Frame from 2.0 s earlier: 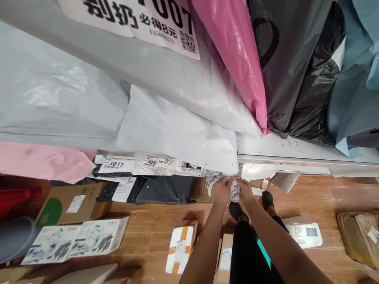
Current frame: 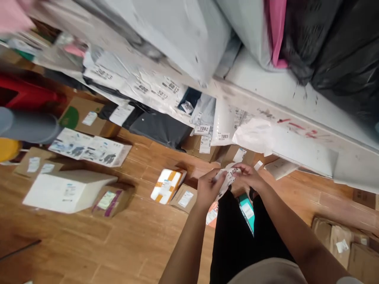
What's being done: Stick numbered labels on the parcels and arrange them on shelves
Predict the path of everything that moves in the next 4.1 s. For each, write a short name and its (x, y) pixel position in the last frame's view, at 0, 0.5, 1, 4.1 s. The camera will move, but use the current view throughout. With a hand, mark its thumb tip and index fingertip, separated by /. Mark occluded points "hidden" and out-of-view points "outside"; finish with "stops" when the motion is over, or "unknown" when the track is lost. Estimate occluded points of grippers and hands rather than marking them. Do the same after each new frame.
strip of numbered labels: (227, 178) (250, 174) (243, 165) (226, 165)
white label numbered 1004: (235, 171) (254, 169) (282, 145) (239, 145)
left hand: (225, 173)/(225, 178) (250, 165)/(254, 166) (240, 147)/(234, 146) (232, 148)/(232, 151)
right hand: (232, 173)/(232, 168) (254, 167)/(257, 165) (278, 145)/(281, 146) (244, 145)/(241, 145)

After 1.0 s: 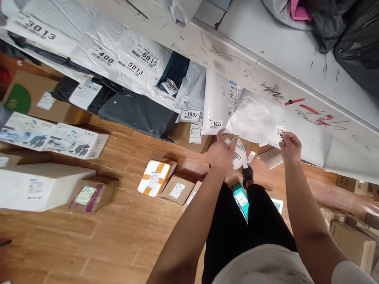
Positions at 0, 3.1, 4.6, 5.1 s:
strip of numbered labels: (238, 155) (220, 156) (238, 146) (245, 169)
white label numbered 1004: (281, 133) (233, 134) hidden hidden
left hand: (236, 136)/(228, 135) (226, 137)/(226, 141) (234, 131)/(232, 139) (244, 160)/(240, 151)
right hand: (276, 134)/(279, 135) (239, 133)/(236, 133) (248, 136)/(246, 133) (252, 161)/(247, 159)

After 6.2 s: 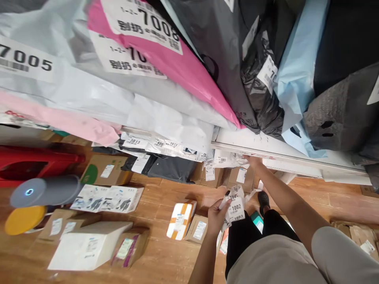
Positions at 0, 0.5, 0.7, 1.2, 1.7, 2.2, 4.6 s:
strip of numbered labels: (235, 207) (231, 202) (245, 214) (281, 231) outside outside (264, 276)
white label numbered 1001: (233, 196) (228, 190) (244, 206) (277, 221) outside outside (266, 270)
white label numbered 1002: (235, 208) (233, 202) (245, 210) (285, 234) outside outside (266, 278)
left hand: (231, 200)/(230, 206) (223, 196)/(228, 198) (248, 212)/(248, 209) (282, 233)/(278, 221) outside outside (267, 273)/(266, 270)

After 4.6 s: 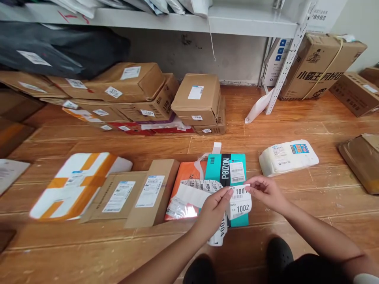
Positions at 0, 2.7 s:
strip of numbered labels: (236, 204) (220, 206)
white label numbered 1002: (240, 208) (228, 212)
left hand: (237, 189)/(241, 196) (216, 218)/(221, 217)
right hand: (245, 190)/(242, 189) (310, 173)/(303, 173)

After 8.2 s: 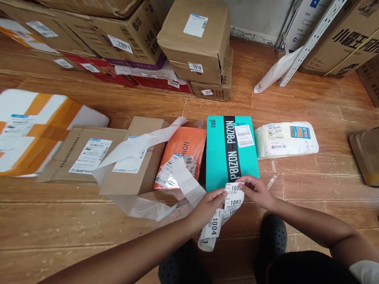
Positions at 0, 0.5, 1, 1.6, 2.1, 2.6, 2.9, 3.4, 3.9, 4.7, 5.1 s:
strip of numbered labels: (228, 207) (214, 232) (198, 254) (178, 235) (130, 255) (128, 256) (138, 263) (139, 272) (148, 264) (129, 269) (113, 259)
white label numbered 1002: (235, 189) (226, 212) (244, 190) hidden hidden hidden hidden hidden hidden hidden hidden
white label numbered 1003: (234, 203) (222, 226) (204, 242) (180, 222) (127, 231) (135, 231) (143, 239) (186, 197) hidden hidden hidden
left hand: (232, 191)/(235, 195) (216, 237)/(214, 234) (196, 258)/(192, 254) (169, 233)/(179, 232) (116, 239)/(136, 236) (132, 231)/(144, 230) (142, 234)/(143, 245) outside/(120, 283) (139, 277)/(136, 275) unknown
right hand: (238, 184)/(233, 185) (229, 207)/(230, 208) (242, 189)/(245, 195) (175, 235)/(184, 221) (122, 233)/(142, 220) (127, 234)/(144, 225) (138, 238)/(150, 232) (185, 197)/(189, 198) (185, 193)/(202, 194) (116, 140)/(119, 138) (83, 240)/(103, 236)

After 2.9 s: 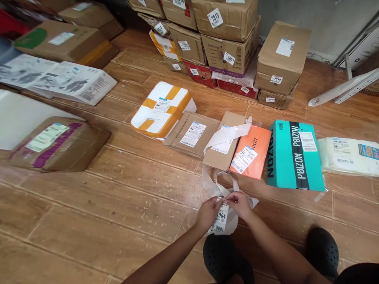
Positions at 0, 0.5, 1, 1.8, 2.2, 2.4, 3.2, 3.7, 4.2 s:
strip of numbered labels: (221, 219) (220, 227) (224, 224) (229, 218) (224, 206) (224, 197) (221, 199) (228, 208) (210, 210)
white label numbered 1003: (224, 203) (248, 181) hidden hidden hidden hidden hidden hidden hidden
left hand: (226, 198)/(222, 207) (214, 235)/(210, 229) (220, 230)/(216, 229) unknown
right hand: (222, 200)/(226, 200) (249, 181)/(248, 183) (250, 178)/(259, 183) (228, 124)/(227, 123) (218, 184)/(216, 188) (225, 179)/(228, 180) (226, 177)/(225, 180) (225, 189)/(227, 188) (210, 199)/(217, 197)

